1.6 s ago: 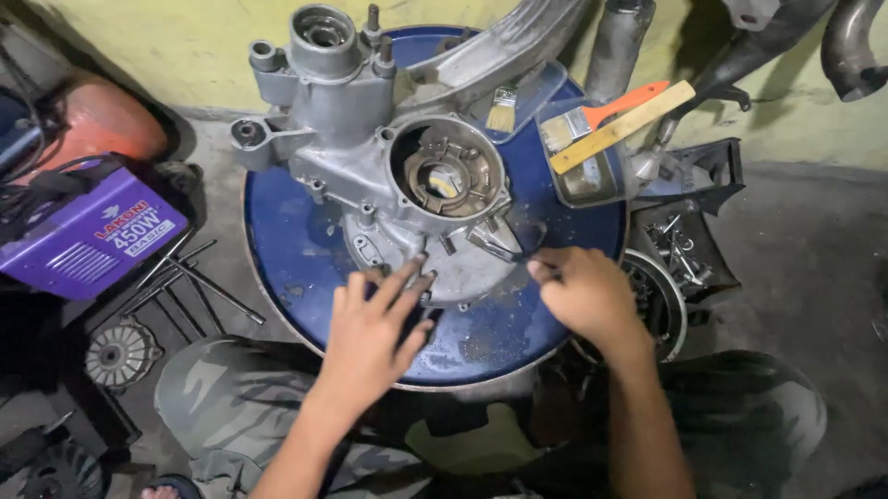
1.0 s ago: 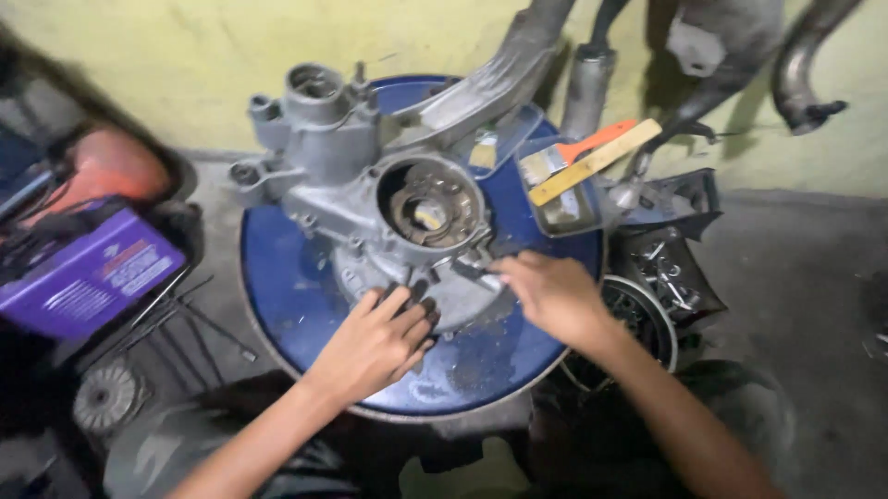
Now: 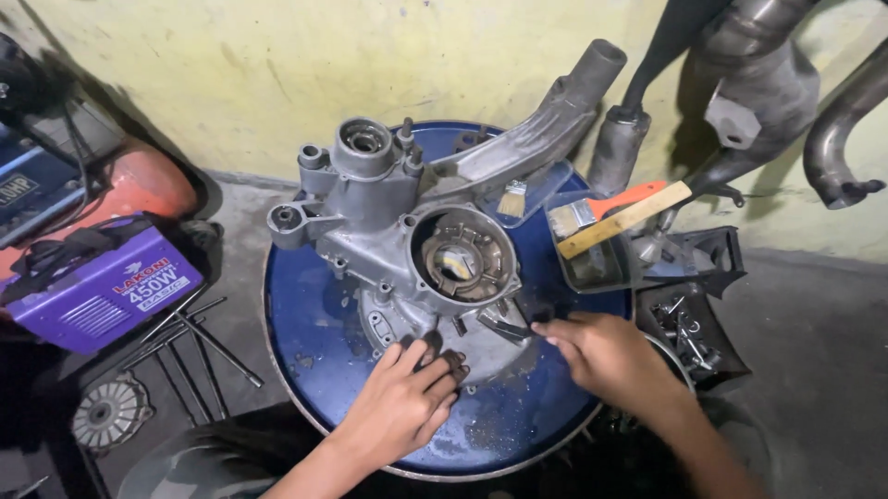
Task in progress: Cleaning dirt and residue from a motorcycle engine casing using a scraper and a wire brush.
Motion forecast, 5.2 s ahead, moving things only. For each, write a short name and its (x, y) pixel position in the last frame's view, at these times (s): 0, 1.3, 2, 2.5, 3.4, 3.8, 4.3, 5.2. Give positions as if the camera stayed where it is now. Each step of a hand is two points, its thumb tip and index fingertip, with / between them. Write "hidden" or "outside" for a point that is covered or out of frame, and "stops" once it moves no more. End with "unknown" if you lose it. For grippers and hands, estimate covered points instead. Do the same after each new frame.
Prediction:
small black-handled wire brush: (534, 334) (527, 341) (531, 335) (521, 335) (569, 350) (573, 338) (558, 342) (562, 313)
left hand: (454, 401)/(445, 386) (451, 399)/(454, 376) (449, 398)/(457, 373) (452, 400)/(460, 370) (443, 387)/(442, 379) (445, 388)/(441, 379) (453, 388)/(445, 384) (451, 395)/(454, 371)
right hand: (559, 341)/(534, 328) (548, 351)/(524, 326) (560, 347)/(536, 328) (548, 360)/(514, 330) (577, 352)/(559, 345) (577, 348)/(565, 335) (566, 351)/(551, 345) (575, 324)/(559, 307)

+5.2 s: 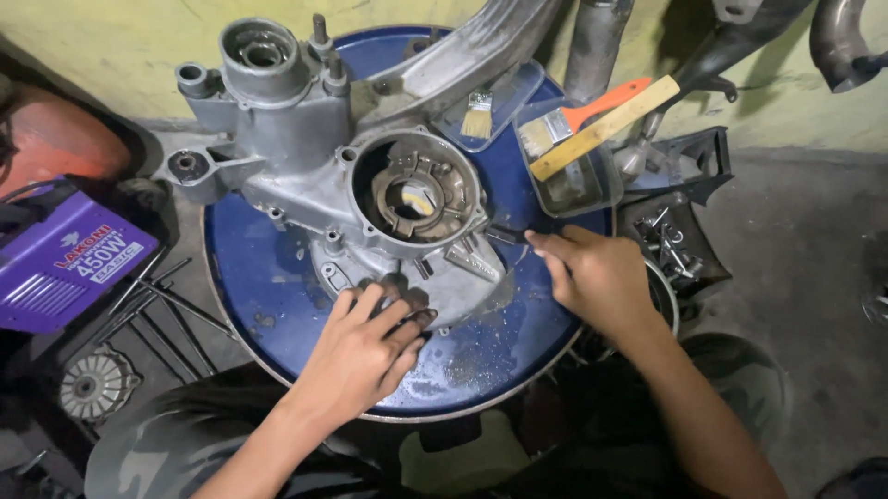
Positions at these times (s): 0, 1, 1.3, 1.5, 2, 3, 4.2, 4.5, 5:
small black-handled wire brush: (534, 243) (539, 251) (523, 279) (513, 272) (533, 269) (479, 281) (506, 283) (495, 299) (460, 313)
left hand: (420, 342)/(421, 317) (419, 342)/(417, 322) (419, 344)/(419, 321) (419, 343)/(424, 317) (420, 344)/(420, 317) (420, 344)/(401, 324) (439, 372)/(442, 331) (419, 359)/(412, 334) (407, 352)/(410, 316)
right hand: (549, 253)/(531, 237) (538, 257)/(519, 252) (539, 281)/(516, 276) (529, 279)/(510, 276) (538, 280)/(522, 268) (478, 285)/(448, 289) (517, 285)/(498, 288) (504, 302)/(486, 302) (471, 327)/(453, 314)

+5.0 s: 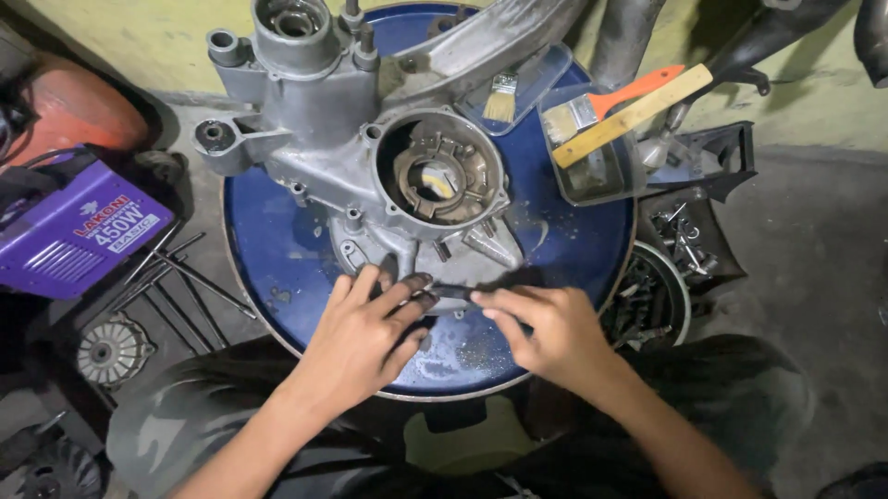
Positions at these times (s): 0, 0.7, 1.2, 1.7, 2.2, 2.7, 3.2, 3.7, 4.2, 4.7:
small black-handled wire brush: (480, 297) (539, 288) (542, 274) (538, 263) (527, 258) (512, 250) (538, 259) (511, 260) (510, 260) (535, 271)
right hand: (490, 311)/(473, 297) (542, 296)/(535, 289) (535, 287)/(531, 283) (543, 269)/(541, 267) (540, 264)/(528, 257) (518, 254)/(509, 254) (543, 267)/(531, 260) (516, 277)/(510, 275) (516, 271)/(507, 258) (541, 284)/(528, 273)

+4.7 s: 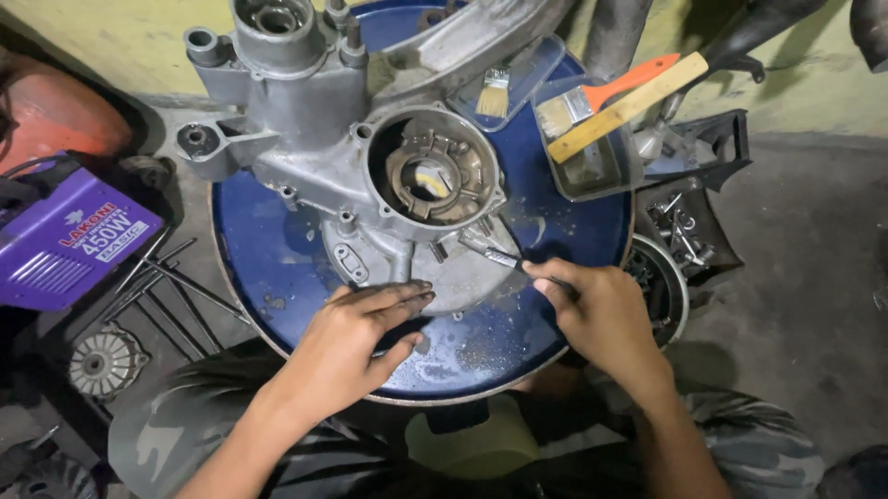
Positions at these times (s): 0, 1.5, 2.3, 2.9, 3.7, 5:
small black-handled wire brush: (533, 270) (502, 253) (544, 256) (543, 221) (541, 210) (468, 310)
left hand: (419, 338)/(430, 298) (422, 315)/(426, 312) (423, 311)/(435, 302) (423, 308)/(438, 307) (423, 311)/(438, 306) (418, 320)/(394, 290)
right hand: (539, 283)/(526, 272) (511, 266)/(506, 261) (549, 271)/(537, 252) (539, 222)/(536, 217) (533, 219)/(541, 218) (472, 318)/(463, 311)

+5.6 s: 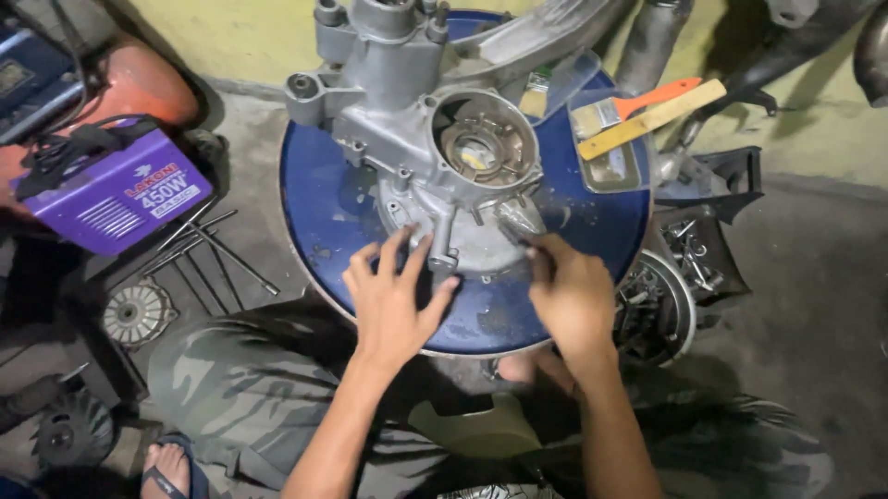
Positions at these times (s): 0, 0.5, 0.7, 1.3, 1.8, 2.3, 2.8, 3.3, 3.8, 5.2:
small black-handled wire brush: (531, 251) (537, 253) (508, 266) (536, 251) (552, 262) (556, 270) (565, 274) (492, 291) (480, 252) (511, 227)
left hand: (454, 282)/(432, 242) (441, 293)/(429, 261) (443, 276)/(444, 254) (457, 271)/(442, 245) (459, 274)/(439, 245) (456, 275)/(438, 246) (458, 274)/(439, 246) (463, 272)/(439, 240) (460, 267)/(441, 245) (459, 264)/(441, 244)
right hand: (539, 253)/(532, 252) (537, 253)/(529, 251) (506, 265)/(500, 262) (540, 253)/(534, 253) (558, 267)/(553, 259) (552, 280)/(547, 274) (563, 278)/(558, 272) (497, 300)/(489, 286) (485, 254)/(476, 244) (493, 233)/(498, 238)

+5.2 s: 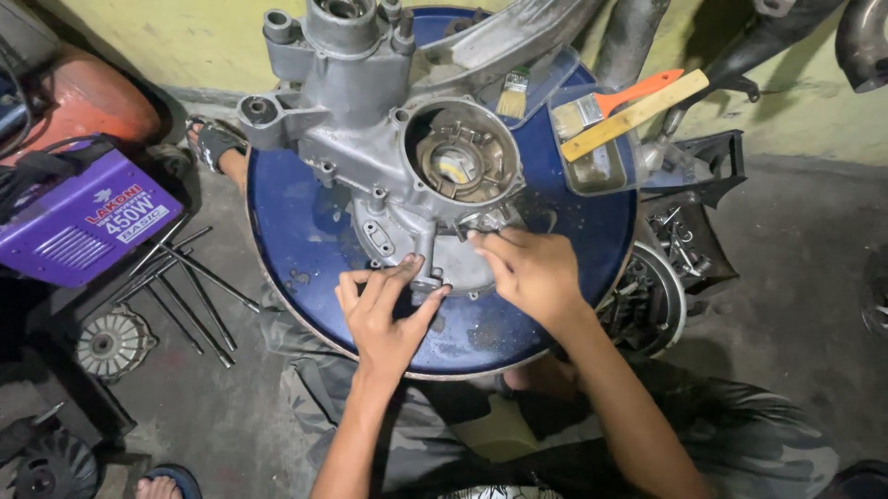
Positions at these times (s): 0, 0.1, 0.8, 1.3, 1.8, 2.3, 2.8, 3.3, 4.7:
small black-handled wire brush: (495, 241) (495, 240) (542, 243) (518, 243) (518, 242) (665, 182) (652, 149) (620, 147) (528, 231)
right hand: (477, 249)/(482, 253) (478, 246)/(483, 254) (533, 240)/(532, 242) (519, 248)/(519, 249) (521, 242)/(519, 249) (689, 191)/(656, 175) (666, 156)/(663, 142) (627, 152)/(610, 154) (526, 234)/(532, 235)

